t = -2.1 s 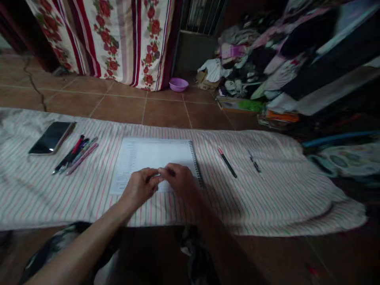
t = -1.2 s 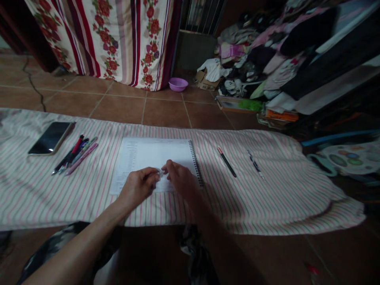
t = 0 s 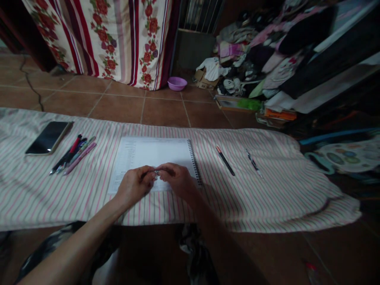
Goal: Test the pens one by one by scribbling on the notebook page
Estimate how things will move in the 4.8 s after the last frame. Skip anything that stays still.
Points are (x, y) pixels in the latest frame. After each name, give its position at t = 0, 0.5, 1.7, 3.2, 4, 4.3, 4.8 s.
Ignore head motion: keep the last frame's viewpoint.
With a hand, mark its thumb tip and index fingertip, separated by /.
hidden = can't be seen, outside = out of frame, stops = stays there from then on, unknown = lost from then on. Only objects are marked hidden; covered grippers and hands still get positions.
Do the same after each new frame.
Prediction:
white pen with red grip: (156, 171) (157, 170) (157, 170) (146, 163) (147, 163) (146, 163) (143, 163)
left hand: (155, 173)/(157, 176) (156, 173)/(155, 173) (157, 173)/(157, 173) (149, 164)/(149, 162) (147, 163)/(147, 163) (148, 161)/(148, 160) (152, 161)/(150, 161)
right hand: (160, 172)/(156, 172) (163, 172)/(160, 170) (161, 172)/(159, 170) (164, 164)/(164, 165) (164, 161)/(162, 160) stops

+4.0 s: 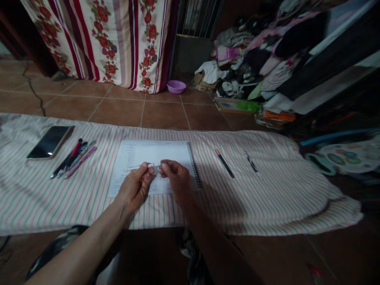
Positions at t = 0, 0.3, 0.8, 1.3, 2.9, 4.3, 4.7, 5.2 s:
white pen with red grip: (146, 166) (145, 166) (143, 166) (143, 165) (164, 163) (175, 173) (193, 159) (190, 164)
left hand: (146, 166)/(147, 166) (147, 164)/(147, 163) (151, 164)/(149, 164) (154, 162)/(152, 162) (160, 169)/(164, 159) (156, 189)/(169, 165) (155, 189)/(162, 182) (162, 191)/(170, 186)
right hand: (163, 164)/(161, 163) (163, 162)/(162, 161) (163, 162)/(163, 162) (165, 161)/(164, 163) (176, 158)/(174, 158) (171, 164)/(170, 156) (186, 155)/(178, 158) (177, 164)/(175, 167)

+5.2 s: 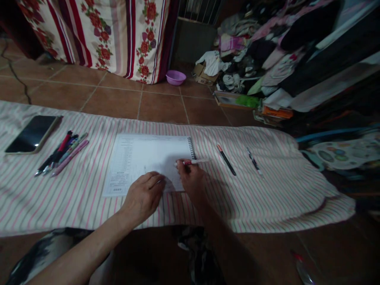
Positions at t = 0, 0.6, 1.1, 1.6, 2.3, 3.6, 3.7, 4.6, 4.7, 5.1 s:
white pen with red grip: (192, 162) (191, 162) (189, 162) (196, 158) (244, 157) (254, 166) (254, 165) (249, 164) stops
left hand: (162, 190)/(170, 185) (160, 189)/(170, 185) (161, 188)/(167, 185) (162, 189)/(168, 184) (164, 192)/(167, 187) (163, 193)/(166, 189) (162, 194)/(166, 189) (66, 166)/(74, 161) (64, 167)/(72, 163) (69, 163)/(72, 157)
right hand: (178, 162)/(176, 164) (179, 162)/(177, 164) (179, 161)/(177, 162) (182, 161)/(181, 166) (238, 167)/(232, 165) (251, 166)/(250, 165) (249, 166)/(247, 165) (168, 162)/(165, 161) (165, 162)/(162, 161) (159, 157)/(158, 156)

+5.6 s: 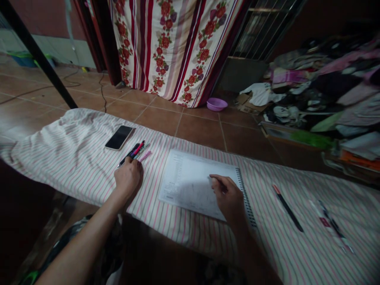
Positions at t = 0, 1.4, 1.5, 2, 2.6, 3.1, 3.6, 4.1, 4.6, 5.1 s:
pink pen: (142, 159) (184, 176) (186, 180) (193, 188) (174, 171) (148, 163) stops
left hand: (139, 163)/(138, 164) (186, 179)/(187, 181) (188, 182)/(189, 184) (195, 194)/(192, 195) (173, 178)/(173, 178) (146, 164)/(144, 164) (145, 164)/(143, 164) (146, 165)/(144, 166) (145, 164)/(143, 164) (144, 162)/(141, 158)
right hand: (214, 179)/(210, 177) (201, 184)/(195, 183) (201, 183)/(195, 182) (203, 178)/(200, 186) (202, 180)/(197, 181) (202, 181)/(198, 182) (202, 183)/(198, 185) stops

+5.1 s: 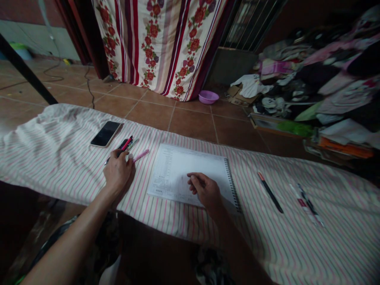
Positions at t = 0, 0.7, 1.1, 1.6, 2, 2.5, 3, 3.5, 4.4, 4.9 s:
pink pen: (138, 158) (161, 163) (167, 166) (171, 168) (169, 167) (172, 162) (187, 178) (186, 171) (190, 174) (191, 182)
left hand: (132, 157)/(129, 154) (164, 162)/(162, 159) (168, 167)/(166, 164) (173, 174)/(174, 174) (171, 172)/(171, 173) (173, 172)/(173, 167) (183, 184)/(187, 175) (186, 179)/(187, 178) (184, 173)/(187, 172) (186, 188)/(189, 179)
right hand: (191, 175)/(187, 177) (190, 176)/(185, 178) (191, 177)/(185, 178) (195, 177)/(189, 177) (194, 178)/(190, 178) (194, 178)/(189, 178) (198, 173)/(195, 176) (200, 172)/(195, 172) (205, 173)/(203, 172) (200, 179)/(199, 175)

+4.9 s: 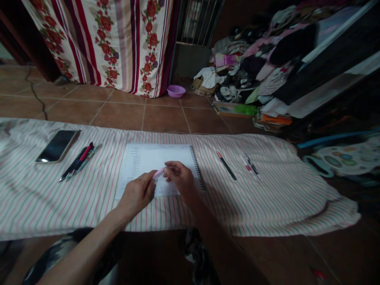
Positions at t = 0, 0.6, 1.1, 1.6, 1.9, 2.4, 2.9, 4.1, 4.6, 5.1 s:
pink pen: (157, 174) (161, 174) (161, 175) (162, 174) (165, 172) stops
left hand: (153, 181)/(157, 172) (158, 179)/(159, 178) (158, 178)/(159, 183) (161, 182)/(163, 175) (160, 180)/(164, 177) (162, 178)/(163, 184) (161, 179)/(162, 185) (165, 180)/(162, 188) stops
right hand: (164, 169)/(164, 166) (168, 168)/(169, 173) (169, 168)/(168, 171) (169, 166)/(170, 172) (170, 166)/(172, 170) (172, 166)/(170, 162) (171, 167)/(168, 164) (169, 171)/(168, 165) (170, 171)/(170, 164) (170, 169)/(168, 167)

